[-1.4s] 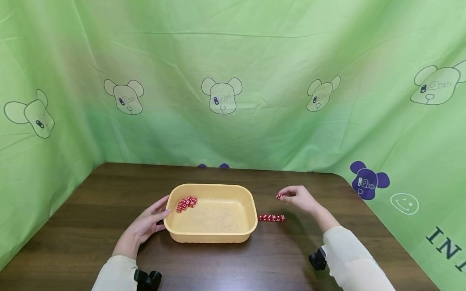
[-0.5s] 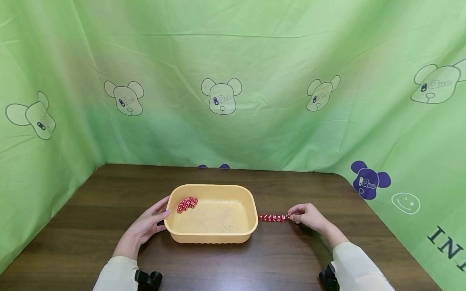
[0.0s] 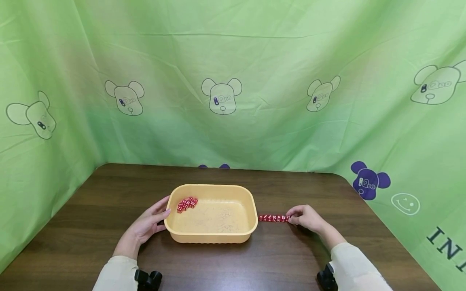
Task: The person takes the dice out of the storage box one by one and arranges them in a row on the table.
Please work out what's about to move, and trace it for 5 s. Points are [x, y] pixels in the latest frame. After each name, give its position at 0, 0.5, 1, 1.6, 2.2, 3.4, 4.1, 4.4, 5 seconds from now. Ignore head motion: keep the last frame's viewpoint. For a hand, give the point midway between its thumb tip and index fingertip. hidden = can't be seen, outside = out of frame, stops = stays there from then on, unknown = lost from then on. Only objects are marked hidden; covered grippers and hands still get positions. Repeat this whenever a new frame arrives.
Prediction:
right hand: [299, 219] [299, 218] [300, 212] [299, 195] [282, 184] [231, 183] [205, 194] [197, 199] [191, 207]

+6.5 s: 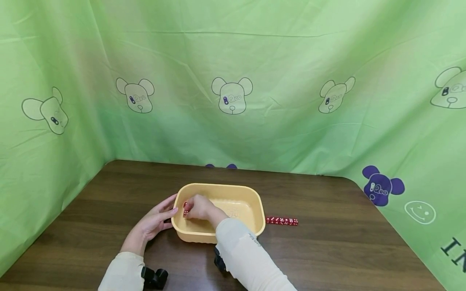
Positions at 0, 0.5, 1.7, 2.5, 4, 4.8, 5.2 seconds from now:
red die with white pips: [186, 212] [186, 211] [217, 192] [249, 188] [302, 216] [301, 222] [301, 222]
right hand: [198, 216] [198, 215] [228, 193] [260, 189] [313, 218] [312, 223] [312, 223]

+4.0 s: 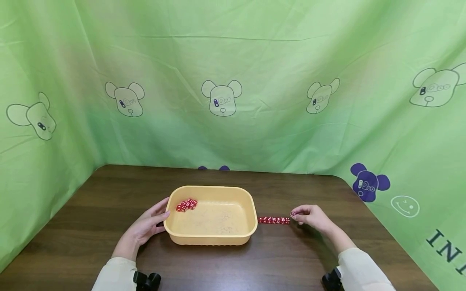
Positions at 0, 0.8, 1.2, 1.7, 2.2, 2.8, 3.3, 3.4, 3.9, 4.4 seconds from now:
right hand: [304, 216] [303, 221] [303, 221] [306, 212] [298, 191] [277, 179] [255, 177] [251, 177] [229, 180] [208, 185]

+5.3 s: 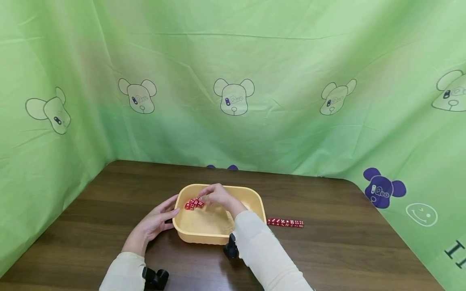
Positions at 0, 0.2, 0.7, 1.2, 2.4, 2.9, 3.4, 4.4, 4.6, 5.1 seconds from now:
red die with white pips: [198, 200] [198, 200] [199, 201] [200, 201] [199, 202] [208, 196] [218, 191] [268, 187] [277, 191] [298, 203]
right hand: [213, 198] [213, 201] [213, 205] [214, 209] [213, 206] [220, 198] [231, 193] [281, 189] [290, 193] [311, 206]

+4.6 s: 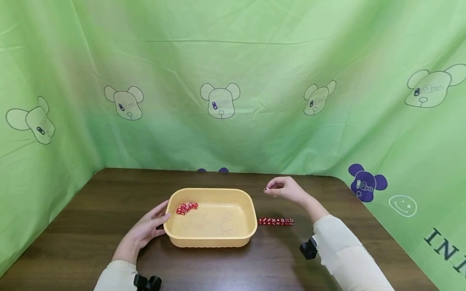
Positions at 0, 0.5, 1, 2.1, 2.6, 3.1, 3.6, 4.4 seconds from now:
red die with white pips: [266, 190] [286, 200] [297, 214] [296, 221] stops
right hand: [279, 191] [299, 203] [309, 215] [308, 223] [307, 222] [310, 218] [307, 196] [275, 181]

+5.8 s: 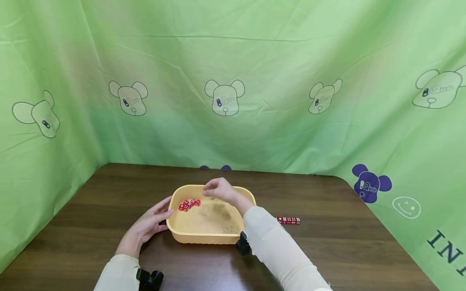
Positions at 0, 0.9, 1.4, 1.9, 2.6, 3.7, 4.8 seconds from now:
red die with white pips: [197, 203] [197, 203] [196, 204] [196, 206] [196, 206] [214, 189] [275, 190]
right hand: [216, 192] [207, 200] [210, 205] [208, 208] [209, 208] [226, 189] [287, 190]

